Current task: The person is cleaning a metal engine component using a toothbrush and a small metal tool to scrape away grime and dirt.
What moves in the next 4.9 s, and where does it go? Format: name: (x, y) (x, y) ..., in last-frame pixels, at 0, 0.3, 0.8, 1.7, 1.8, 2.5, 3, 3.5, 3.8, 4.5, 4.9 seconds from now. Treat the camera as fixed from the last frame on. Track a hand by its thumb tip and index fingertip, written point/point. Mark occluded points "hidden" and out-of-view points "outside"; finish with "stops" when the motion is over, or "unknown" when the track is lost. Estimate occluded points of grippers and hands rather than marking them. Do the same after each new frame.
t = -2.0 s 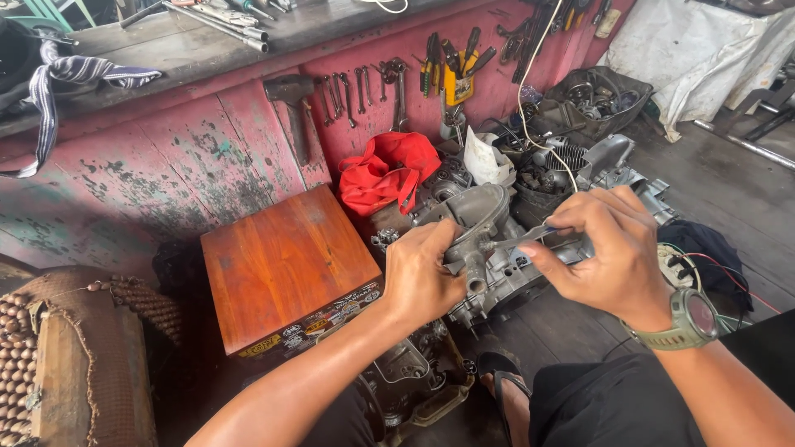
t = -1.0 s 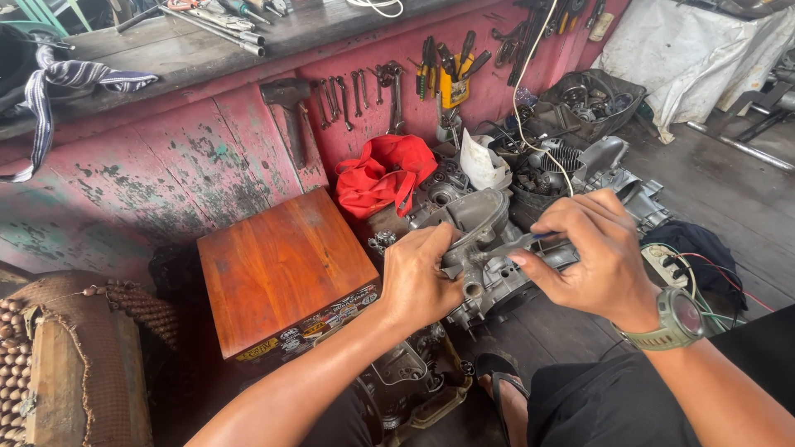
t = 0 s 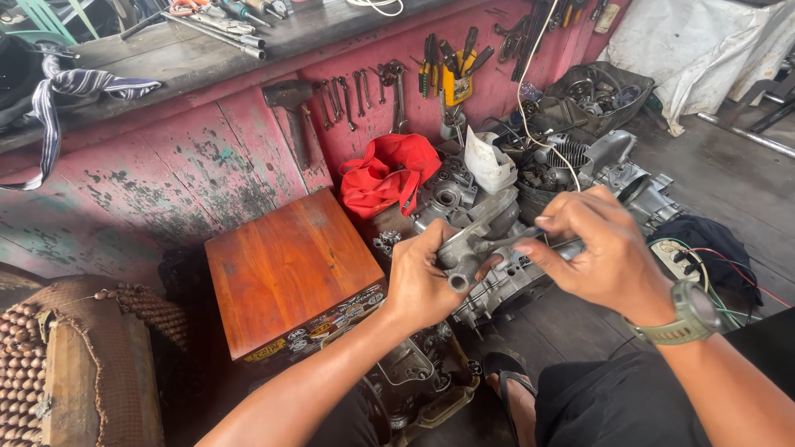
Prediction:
round grey metal engine cover: (477, 232) (479, 233) (482, 236) (484, 233) (483, 233) (474, 224) (465, 218) (458, 218) (456, 216) (450, 213) (450, 211)
grimy blue-handled toothbrush: (532, 233) (528, 237) (557, 222) (535, 233) (548, 222) (544, 230) (555, 225) (545, 220) (538, 227) (561, 213) (575, 210)
left hand: (496, 260)/(453, 259) (498, 264)/(455, 260) (498, 266)/(450, 258) (498, 265)/(445, 260) (496, 263)/(446, 260) (486, 257)/(460, 254) (460, 250)/(437, 259) (455, 264)/(437, 256) (453, 264)/(433, 258) (448, 265)/(437, 261) (453, 273)/(458, 249)
right hand: (519, 251)/(552, 238) (518, 254)/(548, 239) (553, 229)/(581, 219) (526, 246)/(558, 232) (537, 235)/(567, 223) (534, 245)/(561, 225) (543, 238)/(574, 219) (531, 232)/(567, 221) (526, 237)/(561, 229) (546, 221)/(585, 219) (567, 215)/(594, 208)

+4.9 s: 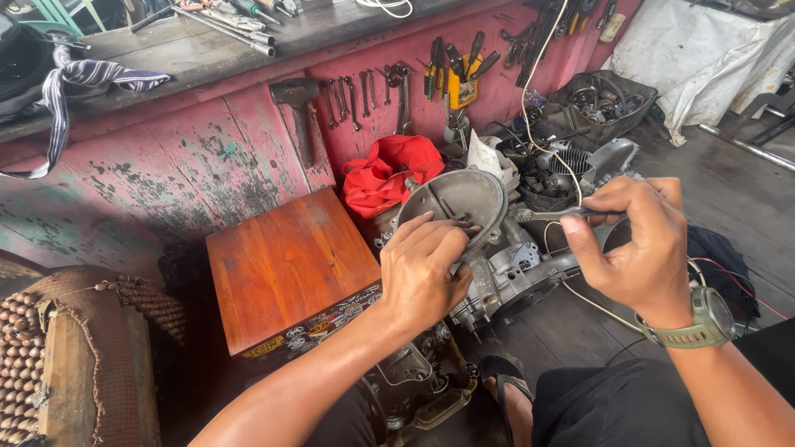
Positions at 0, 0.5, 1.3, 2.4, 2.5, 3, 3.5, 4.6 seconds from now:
round grey metal engine cover: (453, 211) (460, 210) (467, 212) (473, 227) (472, 228) (478, 233) stops
grimy blue-handled toothbrush: (578, 214) (589, 214) (585, 228) (574, 239) (586, 230) (551, 248) (558, 241) (553, 240)
left hand: (454, 272)/(460, 249) (470, 244)/(463, 270) (464, 247)/(459, 276) (486, 266)/(459, 276) (484, 267)/(457, 275) (495, 274)/(467, 274) (488, 268)/(467, 270) (490, 267)/(467, 264)
right hand: (569, 218)/(596, 212) (583, 216)/(593, 215) (576, 232)/(588, 227) (565, 254)/(588, 236) (574, 239)/(600, 225) (542, 263)/(565, 244) (551, 253)/(579, 239) (548, 252)/(575, 239)

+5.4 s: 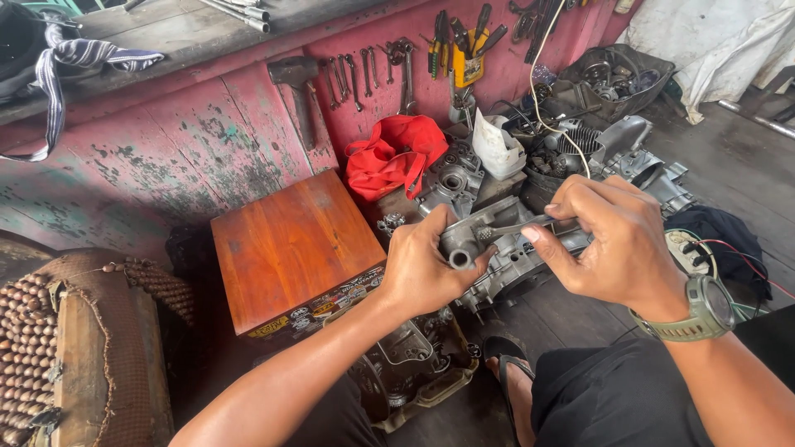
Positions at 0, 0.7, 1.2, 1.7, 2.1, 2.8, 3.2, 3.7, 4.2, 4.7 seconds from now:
round grey metal engine cover: (483, 227) (477, 224) (473, 223) (471, 222) (470, 227) (465, 233) (464, 240) (473, 252) (477, 272) (475, 288)
grimy blue-handled toothbrush: (538, 221) (523, 219) (536, 209) (520, 216) (519, 205) (513, 216) (521, 211) (537, 206) (532, 218) (529, 213)
left hand: (488, 252)/(448, 246) (482, 249)/(439, 248) (478, 241)/(437, 241) (479, 240)/(435, 239) (480, 245)/(442, 242) (470, 246)/(449, 215) (471, 248)/(448, 222) (476, 253)/(465, 223) (479, 258)/(480, 230) (471, 255)/(456, 252)
right hand: (527, 230)/(559, 224) (514, 230)/(535, 227) (536, 212)/(553, 214) (512, 228)/(531, 215) (516, 207)/(539, 211) (509, 223)/(513, 212) (518, 216)/(521, 205) (545, 204)/(528, 197) (541, 217)/(522, 209) (541, 203)/(524, 203)

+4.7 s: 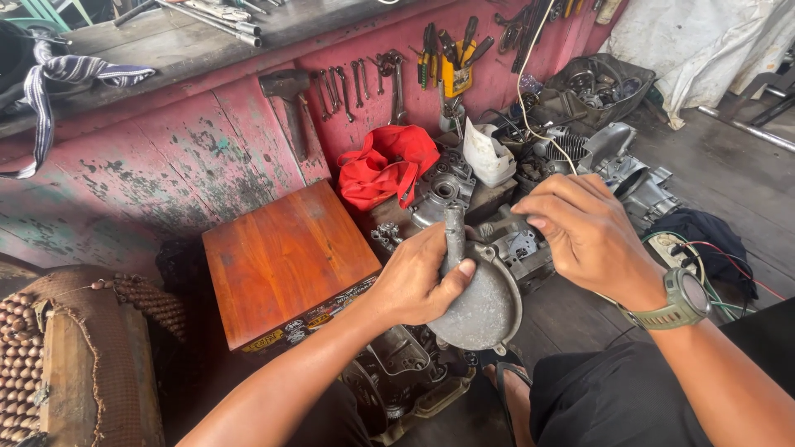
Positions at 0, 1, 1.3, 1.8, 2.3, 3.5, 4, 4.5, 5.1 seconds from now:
grimy blue-handled toothbrush: (524, 220) (506, 239) (500, 244) (512, 229) (502, 228) (545, 205) (557, 199) (543, 211) (536, 213)
left hand: (469, 263)/(453, 260) (462, 264)/(476, 244) (449, 251)/(471, 248) (458, 246)/(447, 261) (461, 243)/(461, 243) (475, 241)/(468, 255) (477, 242)/(453, 257) stops
right hand: (536, 210)/(518, 210) (515, 237)/(501, 235) (511, 240)/(494, 242) (538, 234)/(497, 232) (532, 227)/(499, 232) (549, 210)/(516, 218) (571, 210)/(527, 211) (566, 220)/(519, 222) (551, 224)/(512, 226)

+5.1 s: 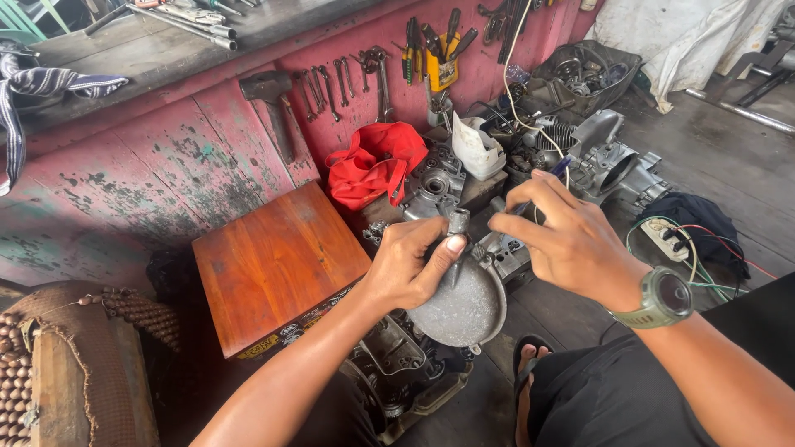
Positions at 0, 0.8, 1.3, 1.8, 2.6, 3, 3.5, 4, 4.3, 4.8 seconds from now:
round grey metal engine cover: (456, 296) (457, 299) (455, 294) (455, 297) (459, 302) (458, 299) (453, 292) (442, 287) (442, 282) (449, 284)
grimy blue-handled toothbrush: (522, 207) (517, 216) (514, 223) (528, 206) (515, 208) (518, 213) (510, 218) (494, 226) (496, 219) (503, 221)
left hand: (458, 240)/(438, 255) (456, 240)/(436, 256) (453, 234)/(432, 252) (450, 230)/(464, 240) (460, 238)/(478, 248) (460, 235)/(469, 249) (452, 223)/(457, 241) (442, 230)/(443, 238) (439, 232)/(434, 239) (450, 238)/(433, 246)
right hand: (537, 218)/(498, 221) (534, 205)/(504, 205) (529, 213)/(510, 213) (533, 210)/(502, 213) (536, 198)/(513, 197) (526, 212)/(513, 210) (522, 215)/(495, 221) (515, 218)/(481, 226) (524, 219)/(487, 214) (524, 216)/(496, 216)

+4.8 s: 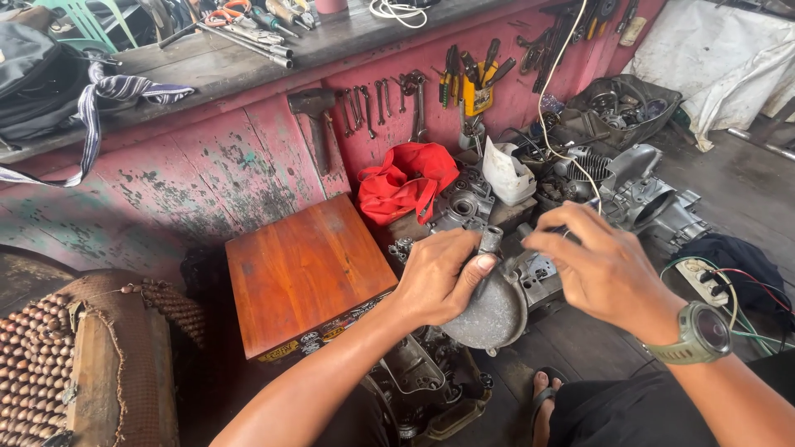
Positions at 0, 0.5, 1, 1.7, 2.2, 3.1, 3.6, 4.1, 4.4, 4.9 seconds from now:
round grey metal engine cover: (482, 304) (483, 306) (492, 313) (484, 312) (487, 316) (503, 313) (510, 301) (515, 291) stops
grimy blue-handled toothbrush: (538, 247) (554, 224) (543, 245) (538, 243) (543, 243) (581, 248) (590, 245) (579, 241) stops
left hand: (487, 259)/(466, 266) (490, 257)/(474, 259) (496, 261)/(477, 266) (489, 263)/(472, 271) (489, 269)/(481, 270) (512, 274)/(498, 271) (511, 256)/(495, 265) (504, 254)/(508, 250) (500, 254)/(502, 252) (511, 251)/(505, 251)
right hand: (560, 244)/(531, 242) (579, 236)/(535, 226) (563, 248)/(525, 247) (557, 245)/(516, 245) (567, 248)/(522, 247) (597, 248)/(558, 258) (608, 242)/(577, 244) (588, 243)/(568, 244) (581, 245)/(566, 240) (580, 245)/(564, 237)

